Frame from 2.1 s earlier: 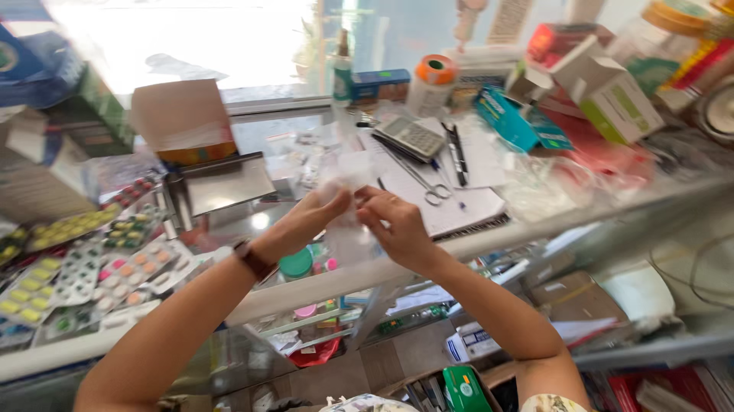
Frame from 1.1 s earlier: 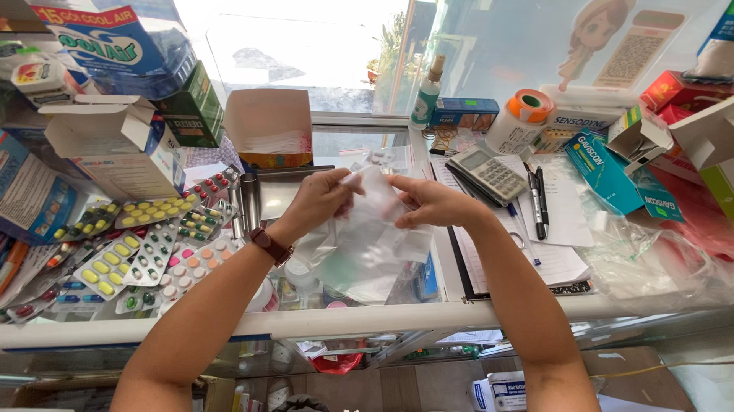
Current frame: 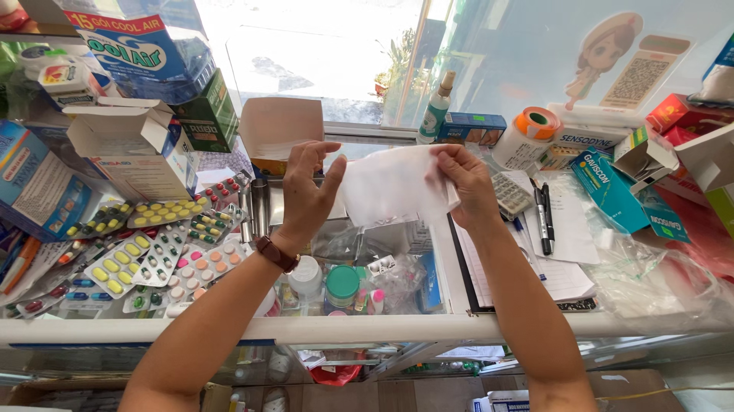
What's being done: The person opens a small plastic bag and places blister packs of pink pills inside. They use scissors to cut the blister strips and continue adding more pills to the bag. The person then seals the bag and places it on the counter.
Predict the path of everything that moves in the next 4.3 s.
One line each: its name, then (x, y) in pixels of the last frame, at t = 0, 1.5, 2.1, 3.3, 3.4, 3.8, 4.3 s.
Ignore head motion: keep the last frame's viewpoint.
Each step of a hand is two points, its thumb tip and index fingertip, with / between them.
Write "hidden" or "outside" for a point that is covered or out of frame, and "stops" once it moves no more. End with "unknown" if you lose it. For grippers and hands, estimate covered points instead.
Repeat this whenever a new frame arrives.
translucent plastic bag: (392, 185) (394, 164) (396, 172) (374, 130) (375, 124) (376, 132) (379, 141)
left hand: (341, 162)/(336, 149) (370, 198)/(365, 195) (364, 202)/(382, 191) (345, 165)/(335, 148) (346, 167)/(335, 146) (351, 170)/(328, 145) (355, 177)/(339, 160)
right hand: (441, 155)/(435, 154) (413, 186)/(430, 137) (428, 182)/(415, 150) (430, 214)/(388, 184) (429, 222)/(383, 192) (415, 221)/(395, 201) (407, 209)/(399, 194)

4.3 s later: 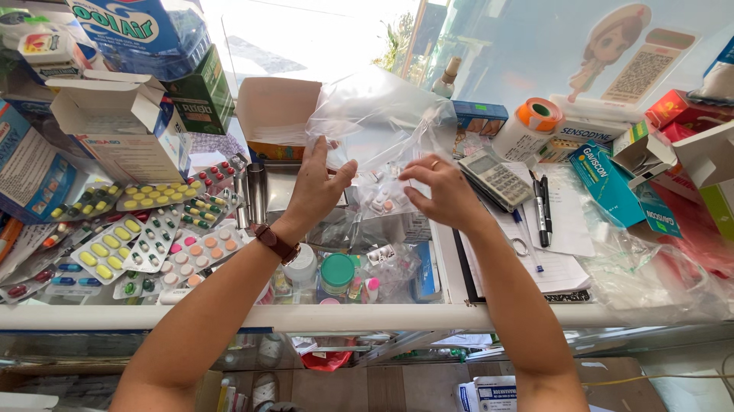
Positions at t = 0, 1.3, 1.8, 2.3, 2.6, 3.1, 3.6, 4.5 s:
translucent plastic bag: (378, 126) (373, 147) (383, 155) (385, 163) (377, 162) (353, 139) (358, 141) (379, 164)
small clear zip pouch of pills: (382, 189) (375, 195) (378, 186) (381, 177) hidden hidden hidden (452, 96)
left hand: (354, 162)/(336, 144) (335, 172)/(337, 135) (350, 183)/(346, 132) (357, 186)/(344, 139) (336, 144)/(328, 113) (296, 121)/(298, 86) (304, 122)/(304, 85) (337, 151)/(336, 99)
right hand: (405, 197)/(397, 181) (407, 208)/(382, 192) (430, 182)/(424, 171) (423, 156)/(435, 131) (469, 133)/(467, 115) (415, 196)/(388, 157) (407, 153)/(400, 145) (453, 114)/(454, 100)

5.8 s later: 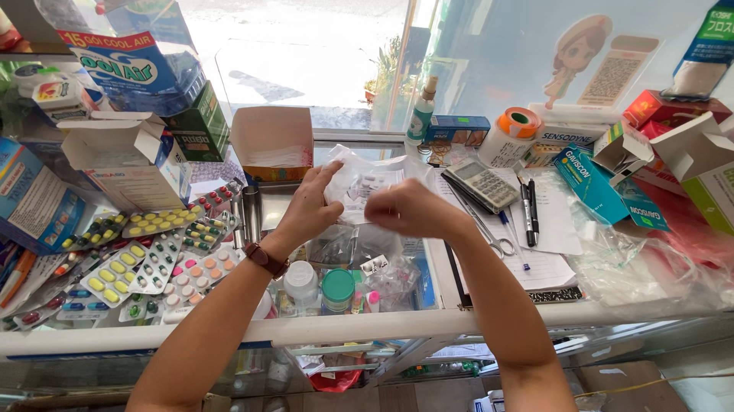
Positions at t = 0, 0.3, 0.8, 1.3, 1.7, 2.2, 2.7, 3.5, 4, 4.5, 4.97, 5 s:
translucent plastic bag: (369, 183) (375, 187) (376, 183) (377, 182) (382, 185) (380, 185) (373, 186) (384, 187) stops
small cut silver blister piece: (374, 264) (373, 263) (375, 238) (352, 194) (362, 198) (358, 200) (363, 195) (369, 202) (369, 203) (371, 207) (373, 200) (373, 200)
left hand: (335, 205)/(338, 162) (337, 206)/(342, 163) (338, 210)/(343, 164) (344, 214)/(345, 159) (342, 216)/(345, 161) (336, 211)/(344, 188) (336, 211)/(338, 170) (340, 212)/(343, 163) (341, 214)/(346, 165) (342, 215)/(349, 166) stops
right hand: (373, 220)/(375, 216) (380, 274)/(370, 245) (378, 246)/(388, 234) (356, 194)/(358, 196) (365, 196)/(372, 193) (360, 196)/(367, 196) (367, 195)/(374, 191) (372, 194)/(378, 192) (376, 198)/(378, 190) (375, 199)/(380, 194) stops

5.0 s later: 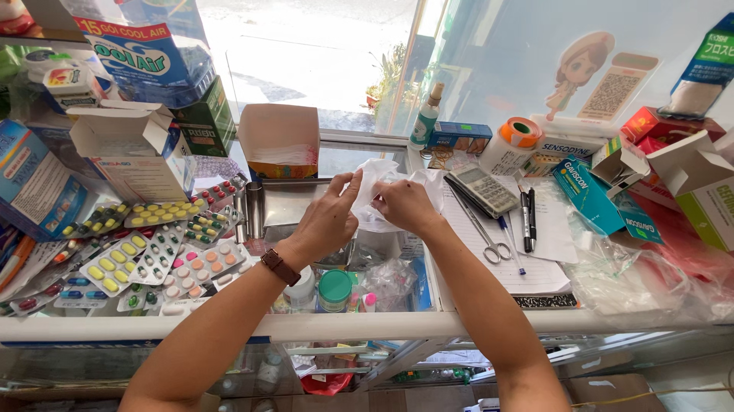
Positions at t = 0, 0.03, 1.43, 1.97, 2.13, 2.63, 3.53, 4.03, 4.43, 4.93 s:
left hand: (346, 218)/(358, 169) (346, 218)/(358, 168) (344, 220)/(355, 178) (343, 219)/(371, 189) (341, 219)/(364, 192) (340, 213)/(352, 183) (348, 210)/(354, 182) (347, 206)/(350, 177) (347, 209)/(357, 176) (349, 209)/(358, 176)

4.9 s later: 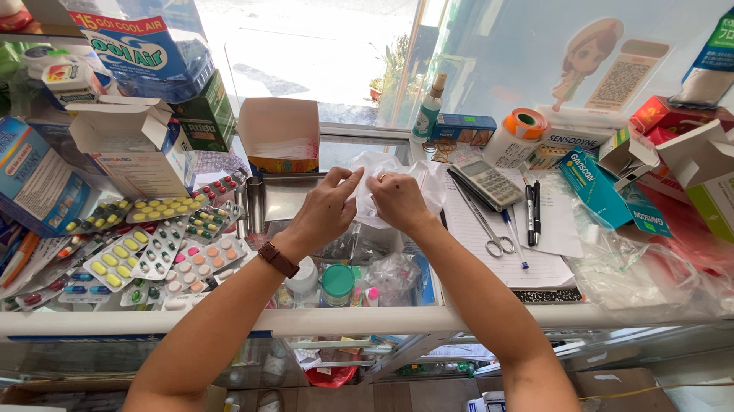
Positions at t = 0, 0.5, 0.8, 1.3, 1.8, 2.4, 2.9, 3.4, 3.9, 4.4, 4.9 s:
translucent plastic bag: (390, 187) (391, 185) (391, 187) (387, 190) (388, 194) (389, 200) (389, 205) (389, 203) (391, 202) stops
left hand: (351, 201)/(361, 168) (353, 199)/(362, 168) (352, 202)/(361, 169) (348, 212)/(362, 187) (358, 219)/(376, 187) (344, 211)/(368, 198) (346, 212)/(365, 178) (348, 213)/(369, 178) (347, 216)/(366, 182) stops
right hand: (372, 196)/(376, 189) (385, 198)/(367, 200) (389, 187)/(378, 185) (395, 185)/(384, 182) (400, 209)/(393, 176) (405, 227)/(389, 178) (405, 193)/(401, 176) (398, 194)/(396, 177) (378, 210)/(378, 206) (375, 208)/(376, 204) (378, 214)/(376, 199)

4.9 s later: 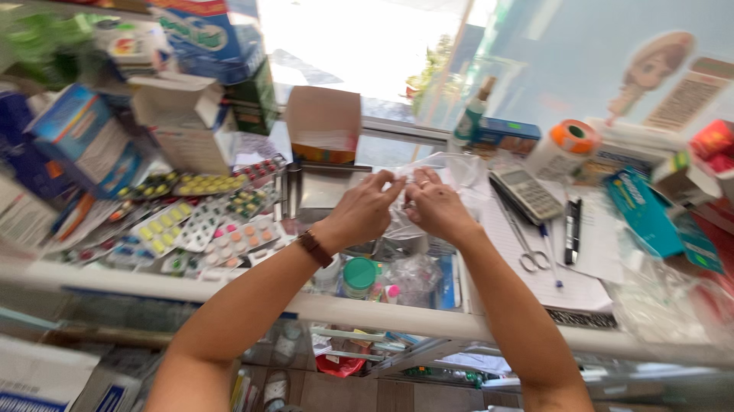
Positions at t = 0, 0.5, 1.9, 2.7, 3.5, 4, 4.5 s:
blister pack of bright pink pills: (224, 230) (224, 230) (224, 230) (224, 230) (231, 231) (231, 231) (187, 185)
small blister piece of white pills: hidden hidden (268, 259) (322, 257) stops
left hand: (379, 209)/(402, 178) (402, 197)/(400, 165) (408, 270)/(415, 230) (337, 288)/(334, 271) (238, 240)/(233, 226) (238, 233)/(231, 225) (173, 184)/(170, 176)
right hand: (411, 210)/(410, 195) (408, 184)/(408, 175) (418, 187)/(413, 182) (421, 192)/(414, 186) (422, 189)/(417, 182) stops

